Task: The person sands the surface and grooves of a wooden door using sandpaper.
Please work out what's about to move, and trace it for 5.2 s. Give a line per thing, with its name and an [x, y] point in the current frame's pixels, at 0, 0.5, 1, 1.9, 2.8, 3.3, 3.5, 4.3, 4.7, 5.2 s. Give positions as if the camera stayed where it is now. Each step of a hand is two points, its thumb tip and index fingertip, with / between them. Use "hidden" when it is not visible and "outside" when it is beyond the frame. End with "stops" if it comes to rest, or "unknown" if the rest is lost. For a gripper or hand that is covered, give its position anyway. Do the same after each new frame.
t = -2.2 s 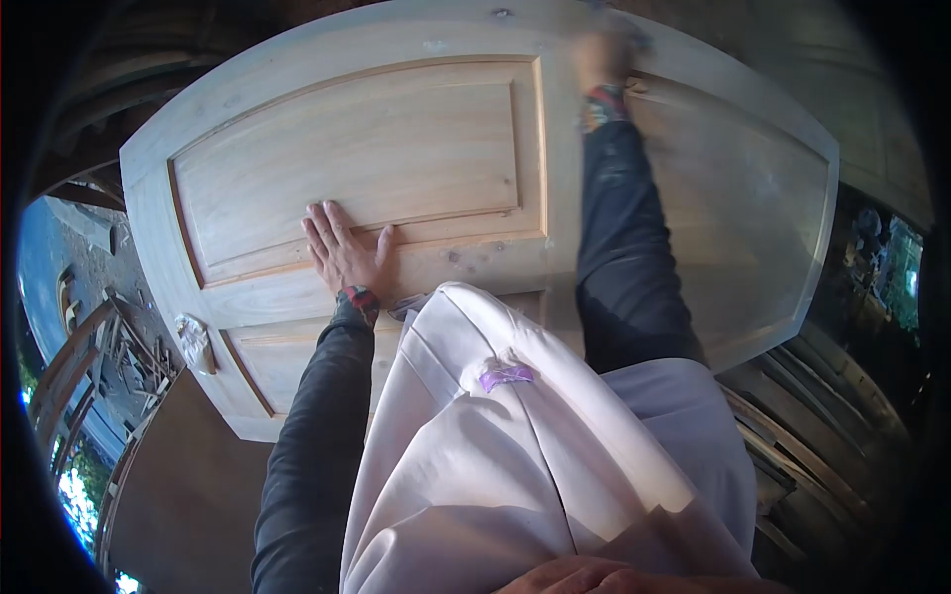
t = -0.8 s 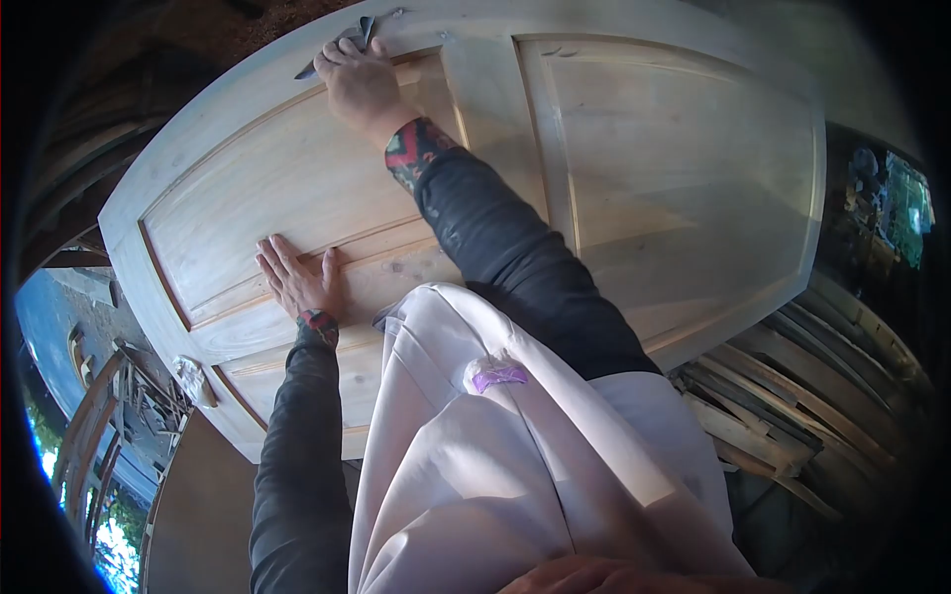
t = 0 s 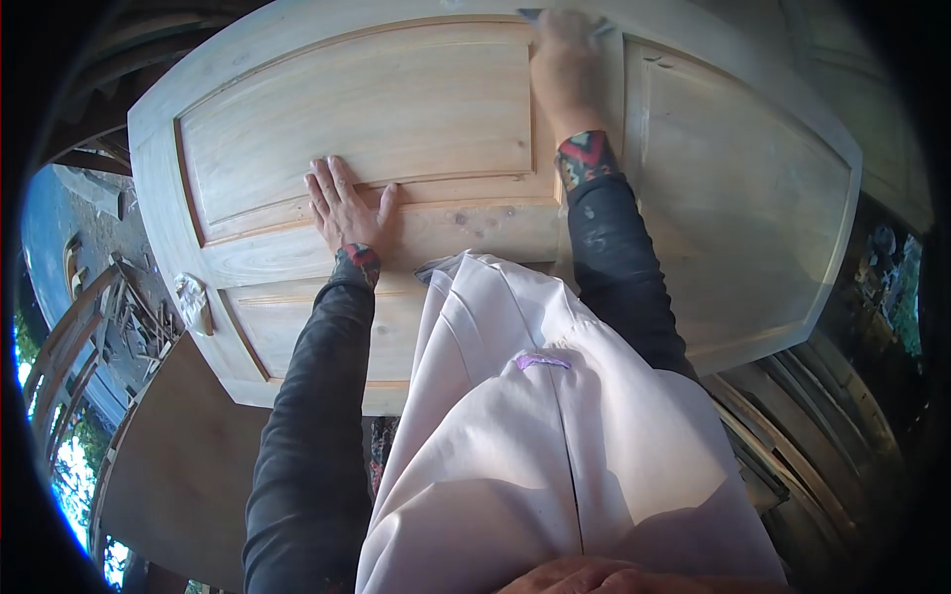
folded sandpaper: [565, 21] [503, 25] [491, 30] [261, 113] [511, 90] [513, 62] [305, 97] [316, 137] [301, 169] [240, 196]
left hand: [391, 185]/[329, 157] [390, 186]/[327, 159] [387, 187]/[326, 158] [382, 199]/[347, 170] [386, 188]/[326, 159] unknown
right hand: [549, 34]/[540, 13] [476, 40]/[487, 30] [464, 42]/[471, 45] [271, 136]/[266, 113] [487, 118]/[491, 91] [499, 83]/[504, 62] [311, 122]/[307, 104] [318, 159]/[311, 140] [318, 192]/[299, 176] [256, 205]/[245, 189]

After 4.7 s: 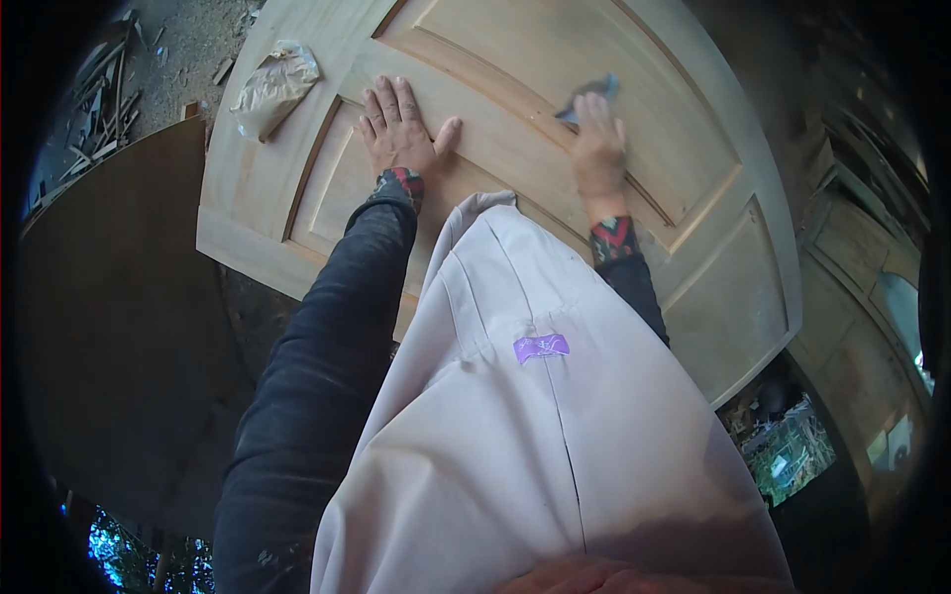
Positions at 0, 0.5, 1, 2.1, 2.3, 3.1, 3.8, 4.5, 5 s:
folded sandpaper: [590, 98] [528, 54] [561, 48] [434, 51] [605, 173] [616, 192] [573, 148] [621, 221] [633, 257]
right hand: [582, 125]/[581, 99] [541, 79]/[540, 55] [574, 64]/[573, 54] [406, 66]/[406, 62] [595, 180]/[590, 163] [597, 193]/[598, 182] [548, 151]/[546, 137] [599, 218]/[607, 201] [613, 241]/[625, 225]

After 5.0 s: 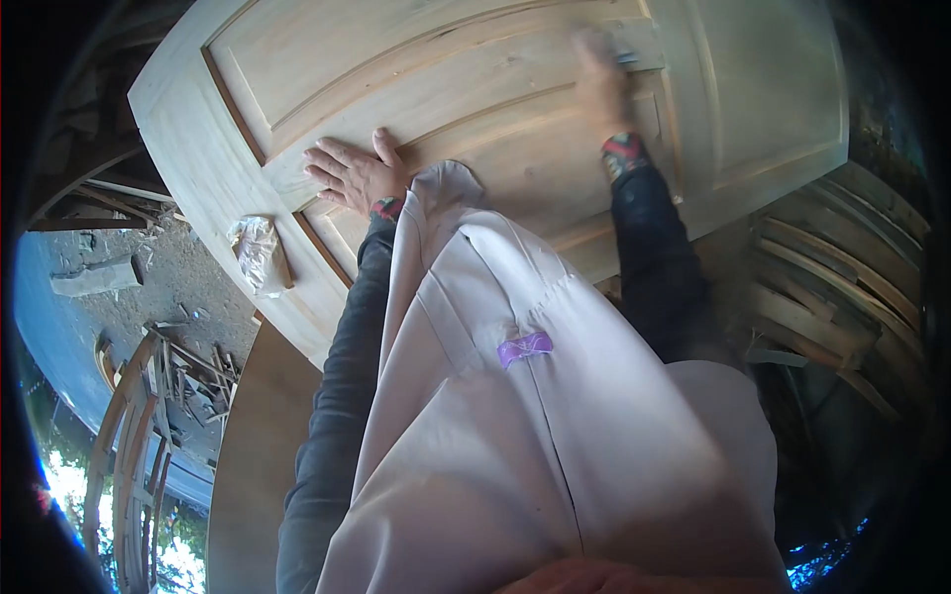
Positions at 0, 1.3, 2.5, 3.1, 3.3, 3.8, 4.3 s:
folded sandpaper: [612, 50] [482, 76] [671, 39] [671, 62] [685, 58] [662, 20] [654, 45]
right hand: [582, 58]/[572, 36] [473, 114]/[454, 95] [661, 27]/[662, 7] [676, 64]/[675, 47] [688, 43]/[685, 39] [651, 15]/[656, 17] [649, 27]/[656, 27]

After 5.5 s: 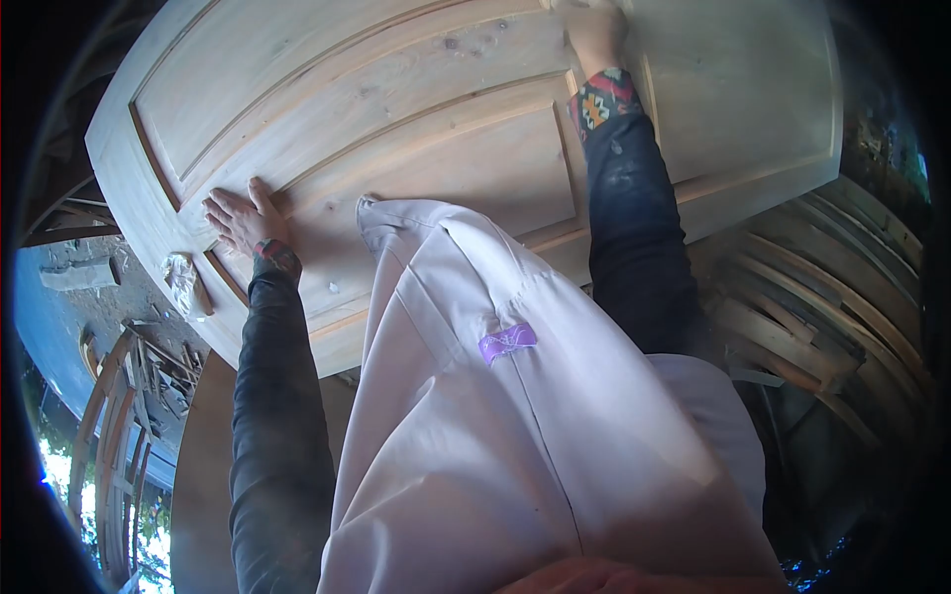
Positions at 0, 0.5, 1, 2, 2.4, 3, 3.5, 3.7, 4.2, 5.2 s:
folded sandpaper: [565, 7] [567, 55] [569, 11] [568, 55] [560, 50] [573, 13] [569, 15] [343, 98] [285, 142] [559, 69]
right hand: [555, 7]/[568, 17] [562, 24]/[574, 34] [556, 3]/[561, 10] [560, 29]/[574, 35] [557, 20]/[568, 29] [556, 6]/[568, 13] [567, 28]/[576, 24] [325, 137]/[309, 117] [282, 160]/[273, 145] [499, 96]/[497, 64]

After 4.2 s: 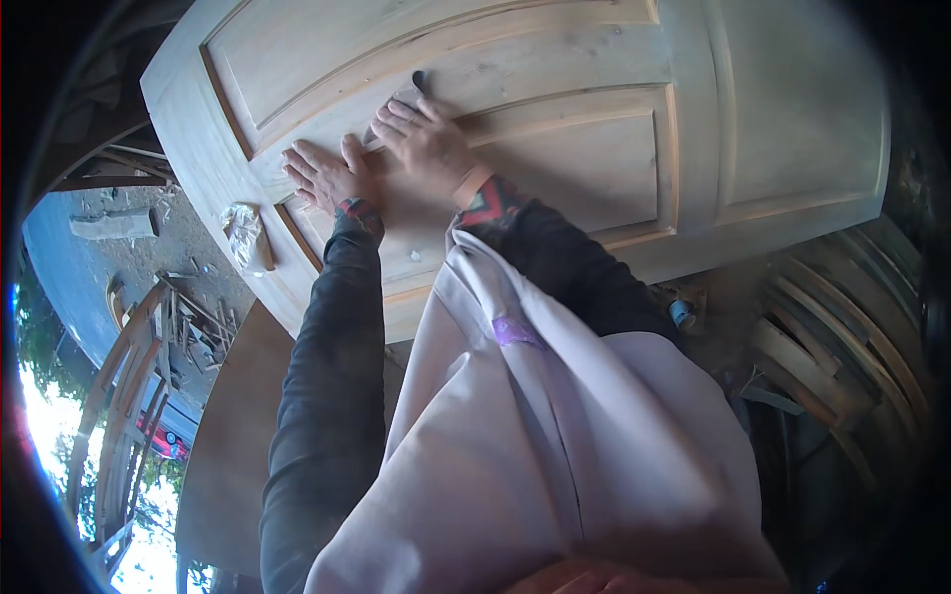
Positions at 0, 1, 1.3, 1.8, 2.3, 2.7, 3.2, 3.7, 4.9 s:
folded sandpaper: [401, 101] [664, 82] [655, 86] [697, 111] [691, 82] [713, 145] [713, 145] [711, 144] [491, 91]
right hand: [395, 119]/[387, 102] [607, 96]/[611, 67] [634, 105]/[633, 78] [673, 116]/[678, 95] [672, 94]/[670, 72] [692, 158]/[697, 135] [692, 159]/[698, 133] [693, 159]/[698, 133] [482, 128]/[463, 103]

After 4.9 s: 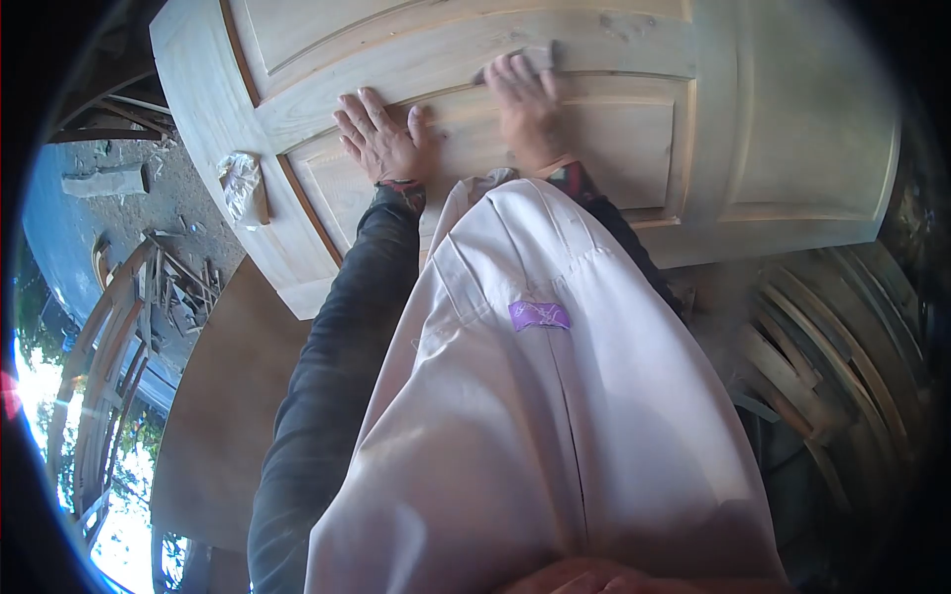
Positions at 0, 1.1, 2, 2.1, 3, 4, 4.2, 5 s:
folded sandpaper: [520, 59] [601, 25] [460, 35] [658, 31] [440, 55] [714, 17] [718, 132] [743, 100]
left hand: [419, 108]/[359, 90] [422, 108]/[361, 90] [423, 109]/[360, 91] [423, 109]/[360, 92] [421, 111]/[360, 90] [521, 75]/[476, 38] [652, 60]/[615, 15] [656, 56]/[613, 16]
right hand: [505, 94]/[490, 68] [587, 37]/[579, 12] [453, 76]/[435, 55] [614, 44]/[610, 19] [437, 95]/[420, 73] [701, 28]/[692, 5] [706, 149]/[702, 127] [767, 109]/[756, 91]

